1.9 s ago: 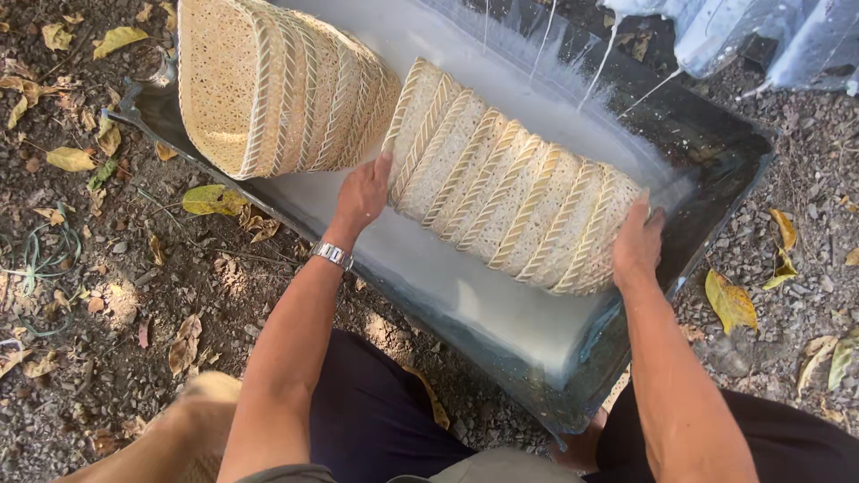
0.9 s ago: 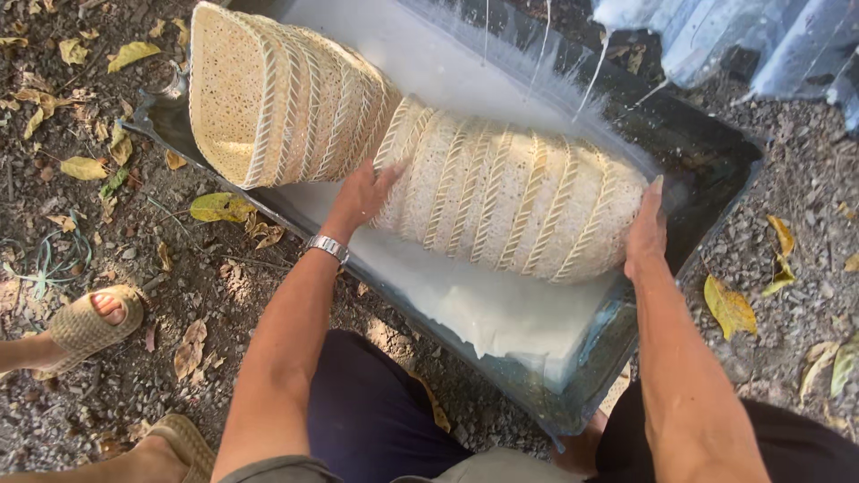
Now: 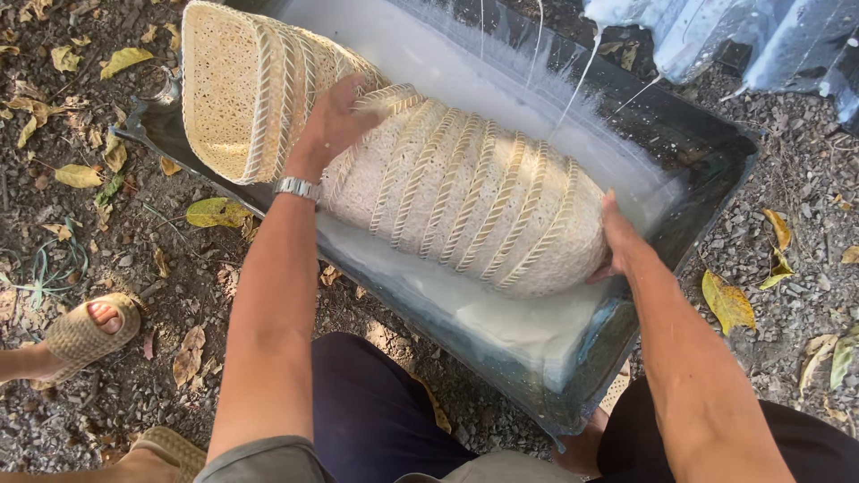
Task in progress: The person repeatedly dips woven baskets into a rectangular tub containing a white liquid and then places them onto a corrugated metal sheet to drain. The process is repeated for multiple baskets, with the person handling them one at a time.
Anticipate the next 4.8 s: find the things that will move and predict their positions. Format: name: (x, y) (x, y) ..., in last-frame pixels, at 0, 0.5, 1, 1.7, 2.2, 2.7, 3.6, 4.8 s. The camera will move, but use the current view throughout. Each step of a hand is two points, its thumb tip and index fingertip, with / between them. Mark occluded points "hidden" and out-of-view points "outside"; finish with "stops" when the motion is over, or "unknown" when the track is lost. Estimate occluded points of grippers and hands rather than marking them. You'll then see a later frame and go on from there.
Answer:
long stack of woven baskets: (463, 195) (500, 190) (495, 183) (480, 223) (467, 276) (385, 381) outside hidden
left hand: (381, 113)/(357, 85) (411, 96)/(375, 89) (379, 108)/(365, 119) (385, 112)/(350, 138) (421, 248)/(362, 286) outside unknown
right hand: (611, 190)/(591, 215) (656, 191)/(614, 216) (658, 176)/(631, 211) (634, 217)/(591, 247) (639, 287)/(586, 293) (605, 392)/(541, 371) outside (709, 34)/outside

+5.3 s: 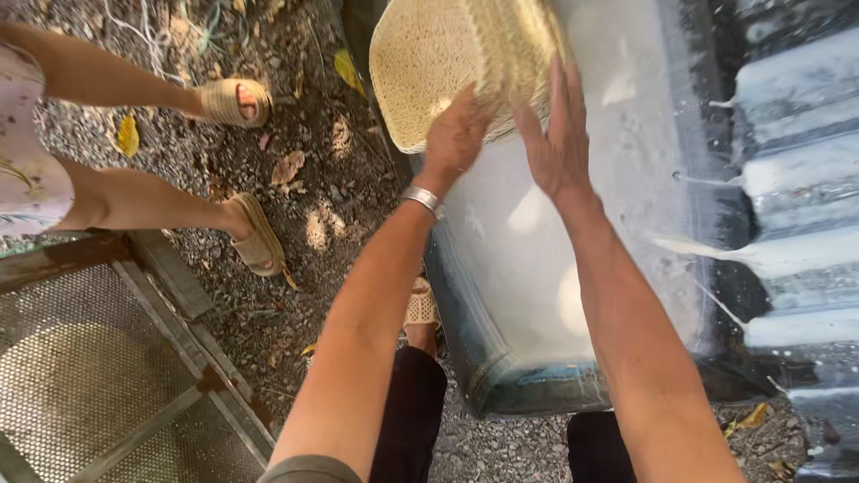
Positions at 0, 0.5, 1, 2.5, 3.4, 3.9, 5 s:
short stack of woven baskets: (470, 67) (488, 178) (534, 213) (526, 233) (530, 255) (543, 258) (498, 277)
left hand: (492, 128)/(478, 95) (460, 241)/(462, 221) (493, 146)/(473, 124) (476, 167)/(475, 158) (462, 203)/(464, 196) (469, 210)/(472, 200) (440, 204)/(453, 202)
right hand: (518, 113)/(561, 68) (576, 256)/(606, 239) (484, 270)/(503, 257) (549, 309)/(555, 292) (622, 301)/(594, 285) (597, 303)/(574, 285) (536, 324)/(520, 303)

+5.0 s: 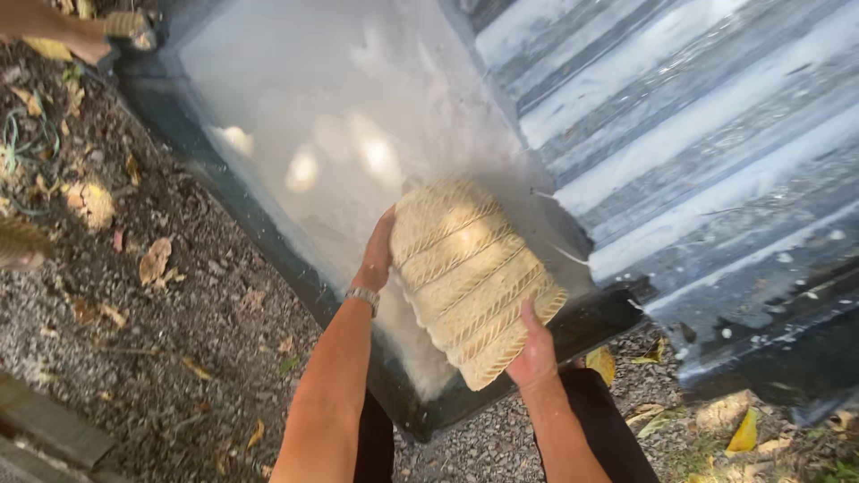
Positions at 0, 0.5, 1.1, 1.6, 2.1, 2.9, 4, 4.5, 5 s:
short stack of woven baskets: (470, 278) (491, 340) hidden hidden hidden hidden hidden hidden hidden
left hand: (389, 212)/(402, 202) (345, 251)/(361, 238) (151, 234)/(315, 184) unknown
right hand: (527, 298)/(504, 281) (545, 338)/(500, 314) outside/(747, 418) unknown

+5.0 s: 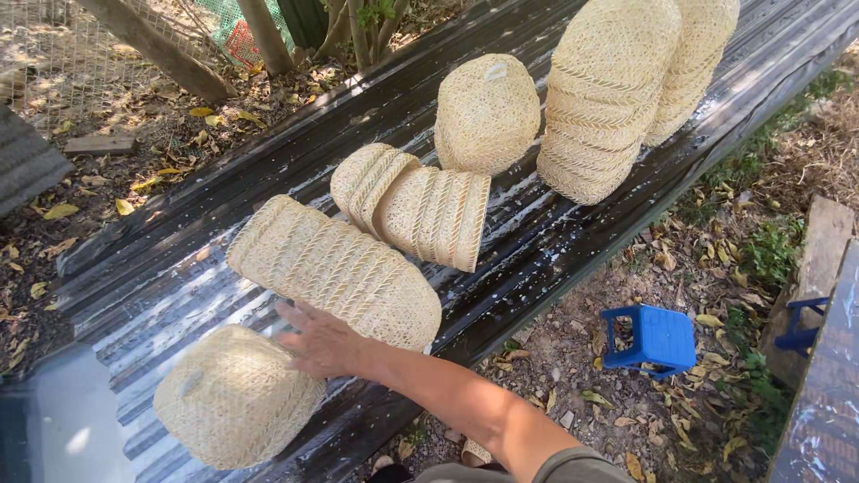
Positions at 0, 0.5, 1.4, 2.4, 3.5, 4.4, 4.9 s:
stack of woven baskets with white loop: (486, 114) (486, 114) (493, 109) (491, 70) (517, 68) stops
uneven stack of woven baskets: (413, 204) (413, 204) (413, 204) (413, 204) (413, 204) (435, 189) (427, 135)
right hand: (293, 364)/(275, 333) (421, 251)/(417, 226) (534, 146)/(506, 157) (502, 129)/(477, 141) (502, 167)/(495, 175) (473, 182)/(464, 181) (484, 167)/(470, 169)

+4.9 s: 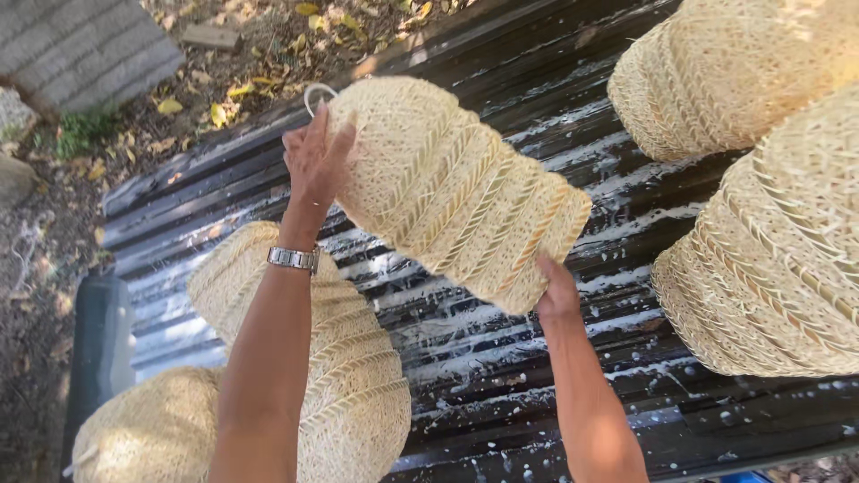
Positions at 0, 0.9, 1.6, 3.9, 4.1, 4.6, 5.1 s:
long stack of woven baskets: (322, 356) (322, 356) (322, 356) (462, 113) (445, 101) (528, 78) (528, 78)
uneven stack of woven baskets: (450, 192) (629, 120) (623, 146) stops
left hand: (356, 133)/(324, 109) (685, 179)/(696, 114) (314, 285)/(271, 276) (400, 184)/(407, 180) (369, 155)/(354, 137) (349, 204)/(337, 179) (142, 449)/(161, 437)
right hand: (541, 254)/(529, 233) (633, 245)/(622, 241) (523, 342)/(517, 354) unknown

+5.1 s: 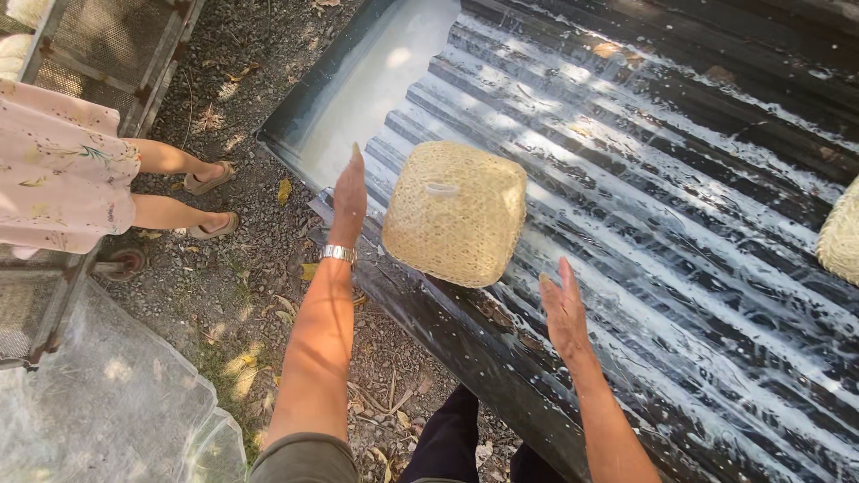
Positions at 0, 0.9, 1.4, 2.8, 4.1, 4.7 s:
short stack of woven baskets: (454, 213) (524, 297) outside outside stops
left hand: (360, 159)/(364, 158) (463, 281)/(477, 260) (791, 468)/(780, 444) outside (569, 388)/(550, 327) (553, 347)/(554, 324)
right hand: (547, 286)/(565, 264) (602, 331)/(568, 308) outside outside (733, 399)/(750, 385) outside

